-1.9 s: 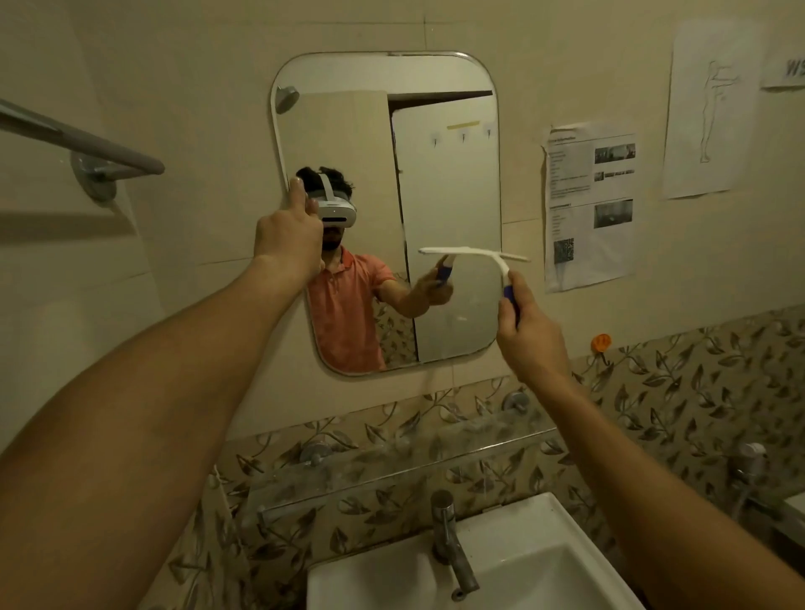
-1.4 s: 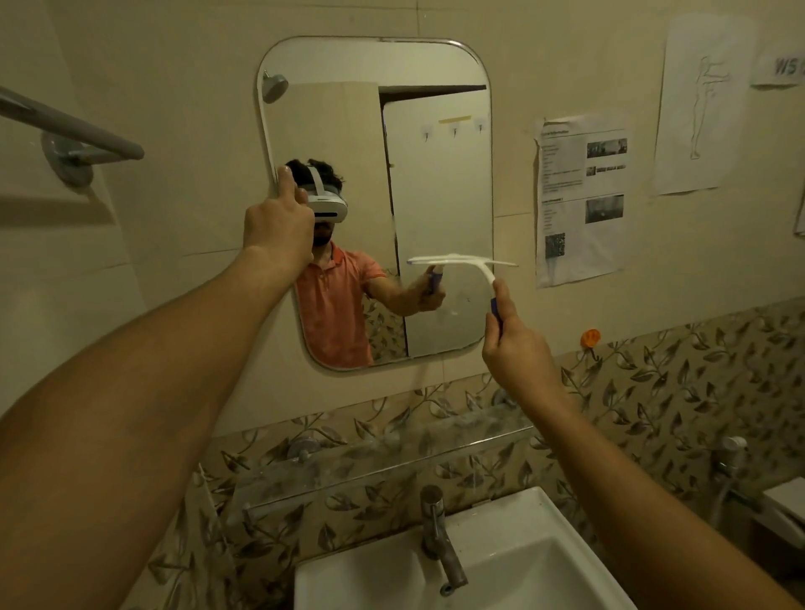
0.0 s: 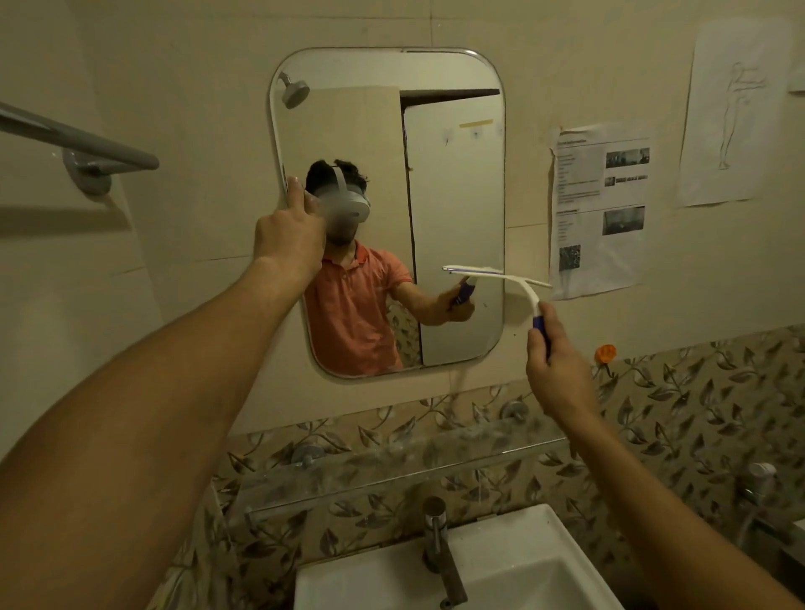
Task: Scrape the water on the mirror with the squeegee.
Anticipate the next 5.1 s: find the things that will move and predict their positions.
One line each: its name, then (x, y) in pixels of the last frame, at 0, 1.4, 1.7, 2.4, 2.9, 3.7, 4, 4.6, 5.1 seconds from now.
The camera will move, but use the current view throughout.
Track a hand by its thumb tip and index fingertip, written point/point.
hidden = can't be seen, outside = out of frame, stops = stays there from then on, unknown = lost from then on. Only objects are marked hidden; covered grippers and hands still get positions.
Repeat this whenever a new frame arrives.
white squeegee with blue handle: (533, 297) (503, 255) (521, 102) (484, 221) (454, 363) (512, 219) (522, 219) (499, 357) (480, 398)
left hand: (309, 252)/(307, 208) (308, 241)/(305, 204) (306, 240)/(308, 191) (306, 242)/(294, 191) (312, 237)/(292, 190) (308, 232)/(304, 200) (305, 241)/(302, 204) (312, 238)/(305, 196) (310, 244)/(305, 201)
right hand: (535, 332)/(547, 300) (502, 306)/(514, 265) (515, 130)/(526, 91) (480, 258)/(498, 216) (449, 406)/(467, 364) (502, 248)/(521, 212) (512, 246)/(533, 210) (491, 393)/(510, 359) (472, 437)/(489, 403)

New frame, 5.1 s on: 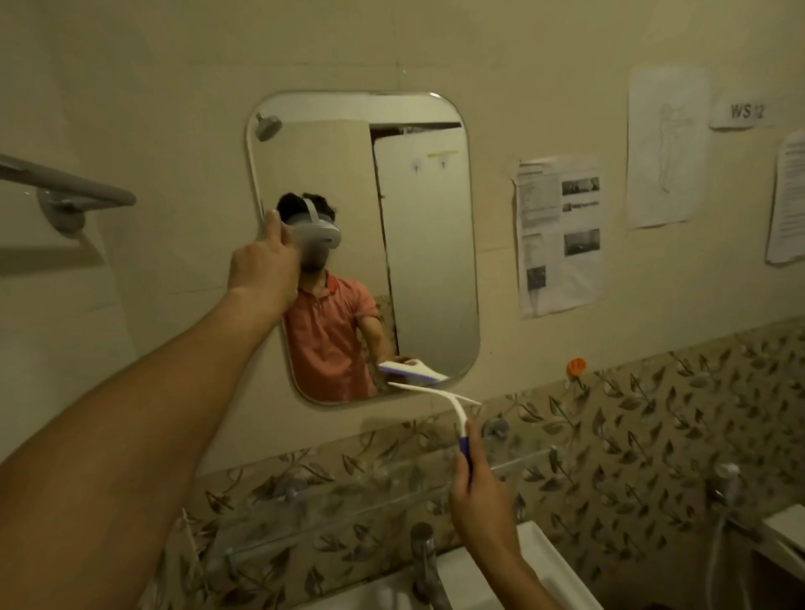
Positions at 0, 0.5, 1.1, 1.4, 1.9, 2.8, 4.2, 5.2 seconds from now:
white squeegee with blue handle: (462, 416) (428, 194) (408, 190) (392, 280) (404, 403) (414, 118) (373, 277) (346, 318)
left hand: (289, 273)/(284, 232) (288, 269)/(285, 224) (284, 267)/(283, 223) (284, 279)/(285, 231) (285, 273)/(285, 223) (281, 271)/(286, 225) (279, 275)/(277, 222) (278, 279)/(278, 213)
right hand: (455, 456)/(470, 421) (424, 225)/(439, 184) (403, 220)/(419, 176) (386, 322)/(402, 277) (403, 444)/(415, 402) (412, 133)/(418, 96) (372, 320)/(384, 273) (356, 377)/(361, 319)

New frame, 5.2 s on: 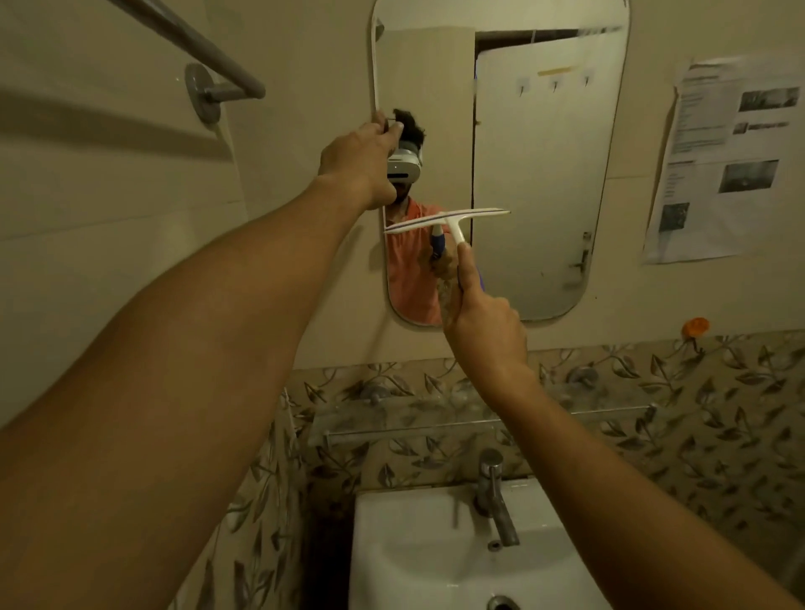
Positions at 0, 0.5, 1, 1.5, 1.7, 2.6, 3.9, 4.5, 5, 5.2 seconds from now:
white squeegee with blue handle: (458, 235) (460, 306) (496, 344) (523, 303) (519, 339) (492, 118) (495, 342) (562, 130) (578, 30) (565, 96)
left hand: (388, 190)/(395, 117) (411, 206)/(401, 105) (407, 214)/(396, 96) (405, 210)/(398, 98) (404, 209)/(398, 97) (398, 199)/(389, 92) (395, 200)/(392, 87) (400, 195)/(397, 88) (402, 188)/(401, 93) (403, 190)/(404, 94)
right hand: (459, 298)/(475, 237) (470, 366)/(480, 310) (498, 395)/(514, 347) (518, 356)/(544, 311) (517, 392)/(537, 348) (489, 170)/(513, 113) (491, 396)/(510, 349) (553, 174)/(575, 122) (569, 68)/(591, 5) (560, 141)/(583, 80)

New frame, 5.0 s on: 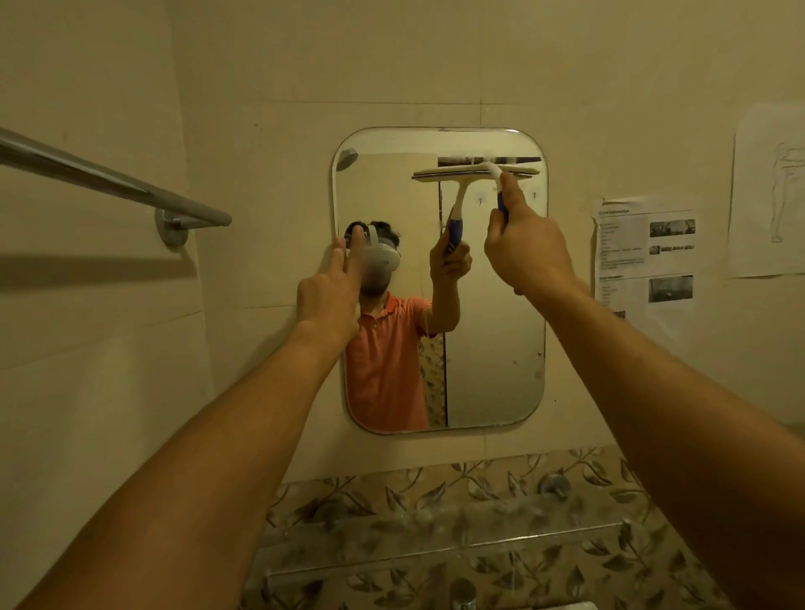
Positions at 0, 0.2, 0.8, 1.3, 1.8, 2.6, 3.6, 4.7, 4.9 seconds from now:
white squeegee with blue handle: (499, 184) (495, 231) (483, 424) (475, 317) (438, 189) (443, 376) (472, 388) (523, 343) (523, 389)
left hand: (359, 300)/(354, 224) (360, 302)/(357, 225) (359, 305)/(353, 227) (355, 303)/(354, 224) (349, 305)/(347, 225) (355, 322)/(348, 228) (355, 302)/(352, 231) (359, 308)/(357, 231) (357, 317)/(358, 232)
right hand: (495, 211)/(507, 166) (495, 267)/(509, 219) (484, 484)/(502, 431) (472, 370)/(488, 317) (440, 238)/(451, 170) (447, 435)/(458, 379) (470, 441)/(489, 390) (524, 379)/(530, 334) (529, 433)/(535, 387)

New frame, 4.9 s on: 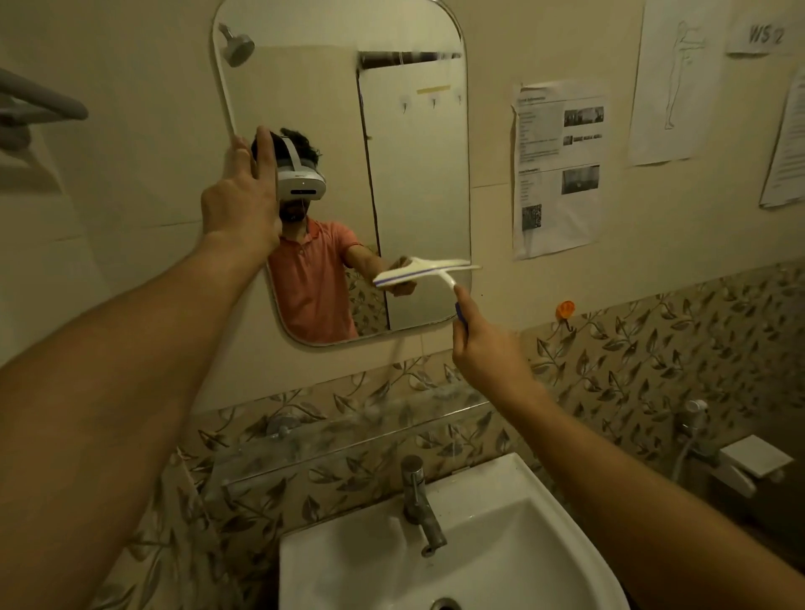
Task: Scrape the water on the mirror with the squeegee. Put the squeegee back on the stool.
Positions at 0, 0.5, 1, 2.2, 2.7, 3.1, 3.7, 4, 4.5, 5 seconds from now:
white squeegee with blue handle: (450, 282) (459, 317) (380, 222) (497, 334) (626, 347) (683, 356) (698, 405) (684, 460) (663, 532) (654, 570)
left hand: (276, 228)/(260, 125) (275, 220)/(255, 123) (265, 209)/(255, 121) (293, 227)/(257, 123) (559, 309)/(534, 304) (702, 363)/(677, 394) (715, 424)/(700, 439) (703, 483)/(696, 493) (674, 553)/(667, 561) (665, 597)/(655, 597)
right hand: (457, 320)/(461, 278) (465, 356)/(471, 313) (380, 273)/(389, 220) (491, 364)/(511, 325) (621, 378)/(636, 375) (683, 390)/(692, 390) (702, 441)/(711, 437) (694, 498)/(703, 489) (674, 573)/(682, 558) outside/(675, 601)

